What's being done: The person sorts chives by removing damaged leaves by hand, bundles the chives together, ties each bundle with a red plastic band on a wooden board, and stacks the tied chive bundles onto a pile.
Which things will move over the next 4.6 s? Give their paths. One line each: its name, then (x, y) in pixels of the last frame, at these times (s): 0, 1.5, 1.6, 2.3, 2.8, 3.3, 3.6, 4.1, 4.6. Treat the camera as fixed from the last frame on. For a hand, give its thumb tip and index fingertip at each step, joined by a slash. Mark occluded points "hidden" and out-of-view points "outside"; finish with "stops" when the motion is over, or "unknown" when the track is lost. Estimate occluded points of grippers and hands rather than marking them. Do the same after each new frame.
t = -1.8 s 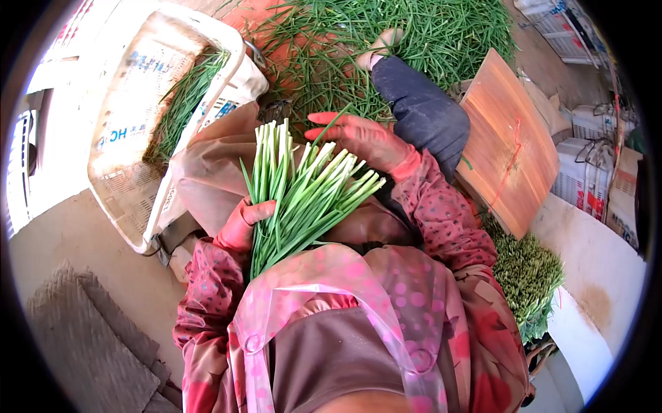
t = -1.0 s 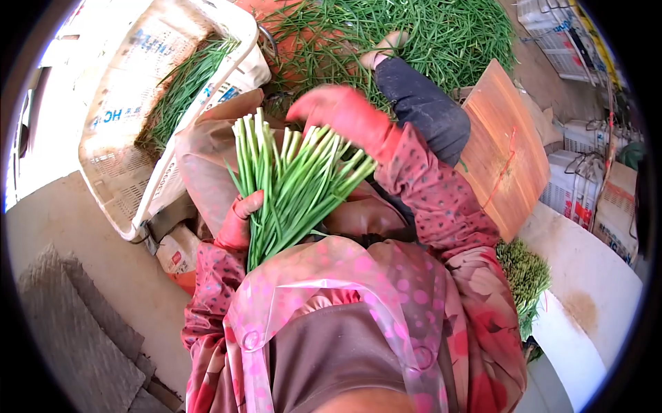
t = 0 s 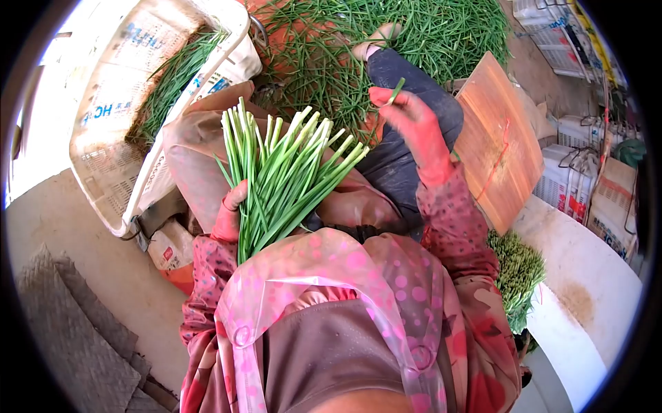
bunch of cleaned chives: (277, 183) (279, 181) (279, 181) (282, 179) (279, 178) (272, 198) (301, 151) (349, 92) (349, 98)
left hand: (241, 183)/(270, 175) (244, 183)/(270, 178) (244, 181)/(270, 176) (249, 184)/(270, 173) (275, 182)/(287, 174) (272, 144)/(290, 153) (286, 175)/(298, 170) (295, 47)/(285, 15) (313, 107)/(299, 97)
right hand: (384, 105)/(379, 100) (367, 109)/(365, 114) (406, 83)/(396, 89) (378, 114)/(374, 103) (271, 112)/(264, 101) (274, 122)/(270, 118) (338, 41)/(337, 45) outside outside

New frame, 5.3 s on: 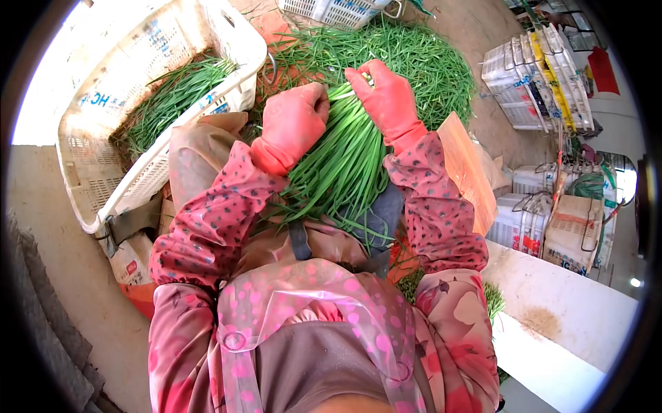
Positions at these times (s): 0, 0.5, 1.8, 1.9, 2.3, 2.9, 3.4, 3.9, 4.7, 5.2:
bunch of cleaned chives: (341, 150) (346, 158) (353, 148) (355, 149) (358, 169) (344, 126) (362, 82) (346, 124) (238, 179) (272, 205)
left hand: (324, 105)/(319, 100) (341, 124)/(332, 116) (349, 155)/(343, 176) (326, 176)/(318, 187) (368, 136)/(350, 131) (403, 194)/(395, 214) (326, 121)/(367, 145) (305, 208)/(309, 199) (201, 304)/(207, 296) (206, 294)/(223, 286)
right hand: (348, 74)/(362, 75) (346, 79)/(362, 81) (355, 76)/(365, 79) (365, 76)/(376, 79) (354, 80)/(367, 81) (372, 69)/(383, 73) (308, 176)/(318, 147) (333, 148)/(330, 133) (217, 295)/(169, 267) (240, 233)/(206, 215)

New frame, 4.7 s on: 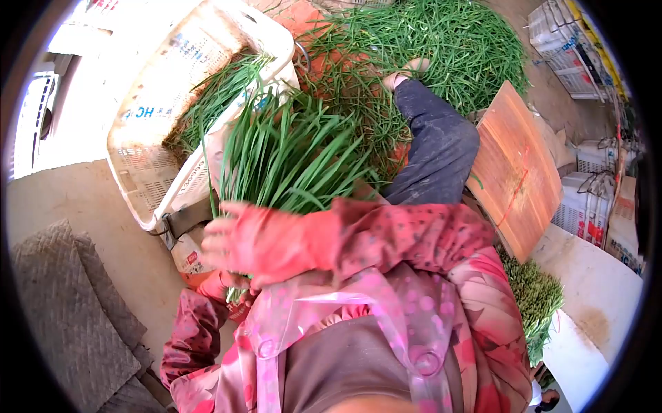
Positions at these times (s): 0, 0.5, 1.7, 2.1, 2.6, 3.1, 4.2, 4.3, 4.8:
bunch of cleaned chives: (279, 170) (293, 194) (528, 196) (523, 191) (524, 190) (529, 194) (522, 181) stops
single chive stalk: hidden hidden hidden hidden hidden hidden (397, 45) (399, 53) (368, 34)
left hand: (250, 290)/(258, 282) (246, 282)/(266, 274) (323, 186)/(331, 184) (328, 207)/(337, 203) (331, 232)/(341, 217) (296, 228)/(314, 217) (225, 136)/(244, 138) (227, 125)/(246, 133) (317, 45)/(303, 49)
right hand: (255, 284)/(207, 258) (285, 223)/(249, 207) (528, 195)/(531, 193) (520, 199)/(535, 181) (526, 199)/(538, 180) (507, 188)/(515, 172) (389, 62)/(387, 47) (389, 69)/(390, 63) (382, 53)/(380, 55)

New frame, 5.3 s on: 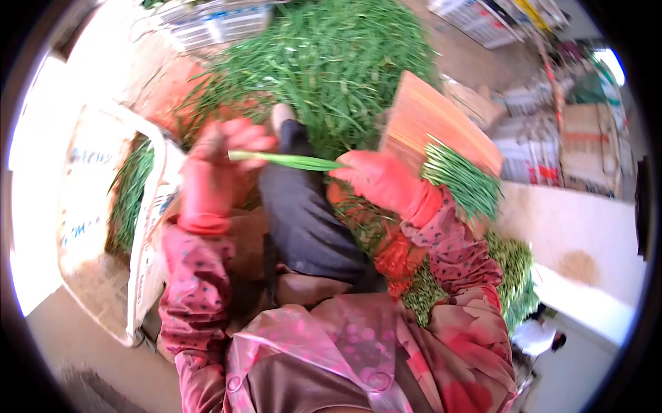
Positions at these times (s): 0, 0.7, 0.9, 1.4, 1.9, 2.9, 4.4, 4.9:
bunch of unsorted leafy chives: (131, 191) (131, 191) (131, 191) (131, 191) (146, 181) (146, 178) (77, 190) (162, 210)
white plastic basket with blue lettering: (116, 212) (116, 212) (116, 212) (127, 203) (135, 197) (134, 198) (122, 215) (122, 215)
left hand: (211, 126)/(242, 124) (116, 231)/(127, 212) (104, 257)/(110, 247) (140, 195)/(124, 189) (157, 167)/(134, 156) (145, 173)/(142, 163) (83, 190)/(79, 156) (205, 237)/(210, 204)
right hand: (344, 175)/(342, 166) (462, 162)/(468, 148) (402, 130)/(399, 115) (143, 146)/(137, 115) (145, 138)/(133, 111) (146, 136)/(136, 114) (96, 156)/(109, 199) (189, 175)/(195, 184)

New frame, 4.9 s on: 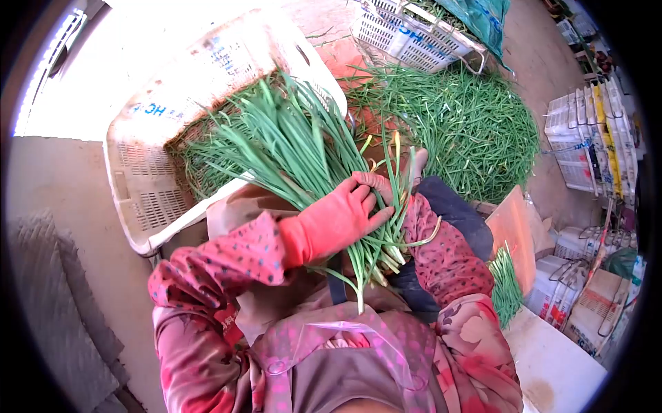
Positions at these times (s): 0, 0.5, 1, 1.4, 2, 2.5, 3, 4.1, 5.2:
bunch of unsorted leafy chives: (316, 170) (317, 189) (316, 190) (314, 187) (326, 182) (410, 140) (369, 160) (386, 237) (295, 276)
left hand: (361, 226)/(388, 205) (305, 274)/(304, 267) (310, 229)/(310, 223) (271, 212)/(268, 216) (328, 196)/(324, 174) (395, 183)/(397, 156) (372, 178)/(378, 163) (384, 234)/(402, 242) (275, 360)/(284, 335)
right hand: (365, 162)/(352, 170) (357, 179)/(337, 189) (359, 182)/(336, 191) (359, 182)/(339, 188) (363, 203)/(349, 176) (410, 190)/(409, 149) (362, 182)/(363, 158) (362, 292)/(365, 270) (400, 173)/(391, 176)

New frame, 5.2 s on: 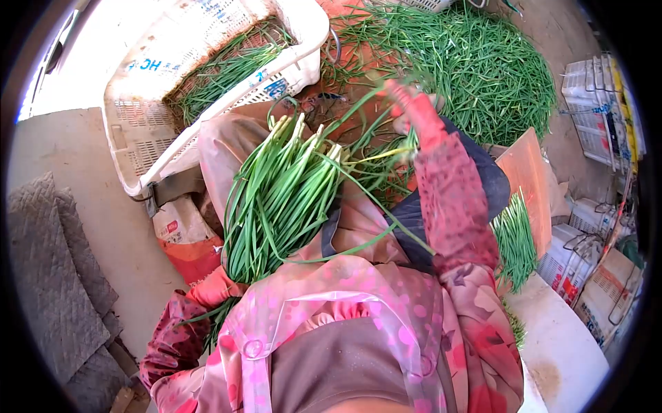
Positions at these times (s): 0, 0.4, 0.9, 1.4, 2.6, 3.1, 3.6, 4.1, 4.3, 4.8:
bunch of unsorted leafy chives: (277, 201) (281, 210) (271, 208) (278, 199) (267, 147) (258, 149) (262, 152) (272, 162) (277, 176) (293, 168)
left hand: (251, 297)/(263, 269) (256, 293)/(267, 264) (249, 287)/(254, 274) (250, 277)/(257, 252) (238, 235)/(238, 217) (217, 220)/(218, 211) (212, 215)/(212, 209) (219, 207)/(223, 193) (216, 206)/(219, 195) (221, 210)/(227, 197)
right hand: (389, 83)/(382, 92) (384, 124)/(392, 127) (282, 230)/(266, 213) (230, 252)/(204, 237) (328, 141)/(327, 149) (361, 175)/(357, 184) (341, 151)/(337, 150) (336, 120)/(323, 110) (359, 153)/(353, 150) (341, 81)/(308, 92)

